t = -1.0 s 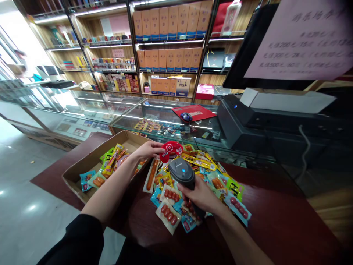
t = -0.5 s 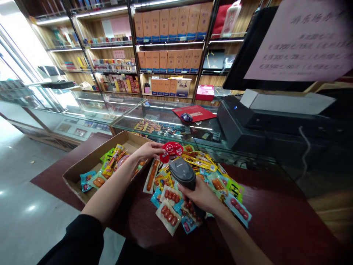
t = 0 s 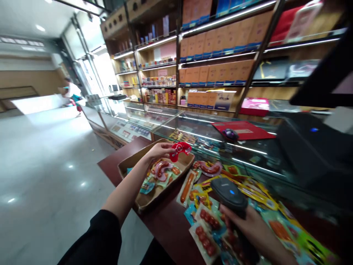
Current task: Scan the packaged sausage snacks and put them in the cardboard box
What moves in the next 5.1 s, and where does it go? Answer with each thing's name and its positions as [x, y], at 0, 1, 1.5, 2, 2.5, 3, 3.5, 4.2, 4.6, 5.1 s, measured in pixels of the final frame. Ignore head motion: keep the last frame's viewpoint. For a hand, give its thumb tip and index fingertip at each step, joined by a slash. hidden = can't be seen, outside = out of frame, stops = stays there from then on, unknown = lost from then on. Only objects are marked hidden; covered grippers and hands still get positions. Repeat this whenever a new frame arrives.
gray handheld barcode scanner: [231, 199] [287, 199] [288, 199] [275, 198] [255, 198] [257, 197] [255, 201] [252, 199] [286, 198] [285, 195]
red curved sausage pack: [180, 151] [154, 169] stops
long yellow snack packet: hidden [209, 186] [209, 187] [211, 176] [224, 177] [225, 179] [210, 163] [158, 167] [148, 177] [148, 177]
left hand: [176, 151]/[176, 147] [220, 180]/[219, 176] [212, 186]/[212, 178] [213, 182]/[210, 180] [230, 186]/[224, 182] [229, 188]/[225, 185] [215, 169]/[212, 166] [169, 147]/[167, 142] [221, 173]/[219, 169] [213, 184]/[214, 179]
right hand: [220, 205]/[229, 219] [268, 201]/[275, 212] [269, 203]/[276, 213] [259, 203]/[265, 210] [242, 207]/[248, 214] [243, 205]/[248, 212] [239, 206]/[246, 214] [236, 205]/[240, 216] [264, 200]/[269, 216] [266, 197]/[272, 213]

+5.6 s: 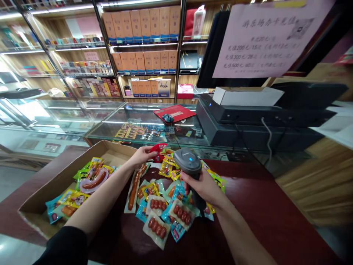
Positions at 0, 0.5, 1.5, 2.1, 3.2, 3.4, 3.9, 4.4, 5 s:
gray handheld barcode scanner: [189, 164] [182, 168] [172, 176] [166, 183] [201, 161] [202, 160] [205, 160] [200, 163] [167, 182]
red curved sausage pack: [158, 152] [158, 149] [160, 152] hidden [98, 173] stops
long yellow snack packet: hidden hidden hidden hidden hidden hidden [172, 172] [169, 168] [144, 155]
right hand: [179, 174]/[185, 181] [175, 180]/[180, 182] [166, 190]/[170, 186] [159, 197]/[166, 195] [191, 170]/[197, 172] [193, 168]/[198, 172] [194, 168]/[201, 173] [190, 173]/[197, 177] [163, 196]/[167, 192]

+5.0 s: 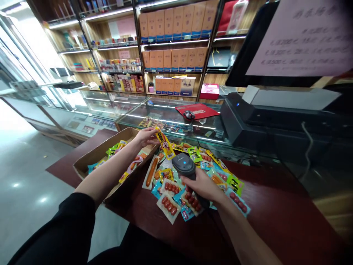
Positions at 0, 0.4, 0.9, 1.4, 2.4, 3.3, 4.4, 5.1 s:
gray handheld barcode scanner: [185, 167] [182, 169] [181, 170] [181, 170] [203, 159] [201, 159] [192, 163] [191, 164]
long yellow snack packet: [164, 144] [162, 144] [161, 144] [157, 142] [127, 145] stops
small yellow sausage packet: [179, 163] [179, 163] [179, 163] [179, 163] [179, 163] [178, 162] hidden [151, 137]
left hand: [161, 130]/[157, 131] [157, 129]/[154, 130] [156, 128]/[153, 129] [151, 127]/[147, 127] [165, 137]/[162, 138] [179, 166]/[174, 158] unknown
right hand: [180, 178]/[183, 176] [176, 181]/[177, 175] [176, 181]/[177, 175] [175, 181]/[177, 176] [193, 169]/[199, 172] [194, 169]/[197, 168] [186, 172]/[190, 174] [184, 174]/[188, 175]

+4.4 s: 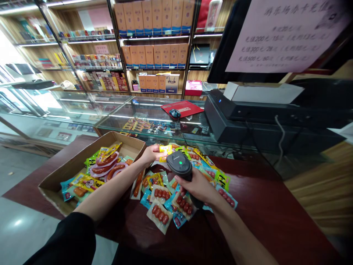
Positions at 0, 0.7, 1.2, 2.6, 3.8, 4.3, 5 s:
gray handheld barcode scanner: [180, 166] [179, 169] [178, 171] [203, 155] [175, 153] [178, 154] [178, 155]
small yellow sausage packet: hidden [135, 142] [126, 151] [130, 152] stops
long yellow snack packet: hidden hidden hidden [183, 166] [161, 146] [164, 146] [165, 147]
right hand: [175, 178]/[179, 178] [172, 181]/[176, 181] [168, 184]/[176, 185] [193, 164]/[197, 168] [165, 162]/[170, 168] [169, 163]/[173, 167] [168, 163]/[173, 168]

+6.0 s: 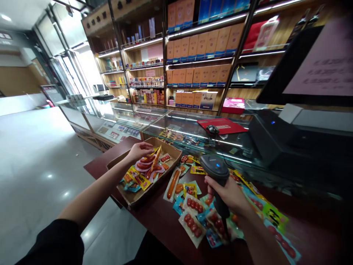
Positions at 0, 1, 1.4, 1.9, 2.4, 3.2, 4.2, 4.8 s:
gray handheld barcode scanner: [216, 170] [250, 167] [245, 166] [232, 168] [223, 170] [224, 170] [229, 171] [249, 169]
long yellow snack packet: [155, 161] [171, 156] stops
long yellow snack packet: [198, 170] [198, 170] [201, 176] [197, 166] [199, 166] [199, 163] [145, 171] [145, 171]
left hand: [156, 151]/[153, 148] [201, 168]/[206, 165] [201, 177]/[201, 176] [199, 171]/[196, 167] [205, 172]/[198, 165] [206, 169]/[198, 162] [181, 155]/[176, 153] [211, 177]/[208, 171]
right hand: [204, 176]/[207, 185] [236, 170]/[236, 175] [232, 171]/[232, 177] [220, 173]/[223, 180] [213, 177]/[218, 182] [214, 176]/[219, 183] [216, 178]/[221, 186] [235, 174]/[238, 181]

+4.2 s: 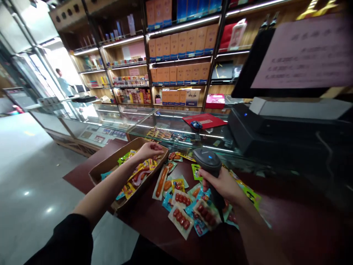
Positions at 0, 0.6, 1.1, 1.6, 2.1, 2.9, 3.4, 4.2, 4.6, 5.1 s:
gray handheld barcode scanner: [208, 163] [226, 159] [215, 160] [199, 166] [194, 169] [195, 168] [189, 172] [205, 164] stops
small green snack packet: [197, 172] [197, 172] [197, 173] [180, 154] [177, 152] [167, 146] [125, 153] [146, 158] stops
left hand: [166, 153]/[162, 151] [197, 170]/[194, 165] [196, 173]/[191, 165] [180, 154]/[175, 153] [176, 152]/[171, 151] [166, 146]/[162, 145] [128, 143]/[127, 142] [190, 163]/[188, 161] [186, 182]/[184, 179] [183, 180]/[181, 177]
right hand: [197, 171]/[203, 178] [214, 165]/[217, 171] [206, 167]/[209, 172] [193, 174]/[198, 177] [190, 178]/[194, 178] [187, 177]/[193, 179] [181, 180]/[189, 183] [197, 173]/[202, 176] stops

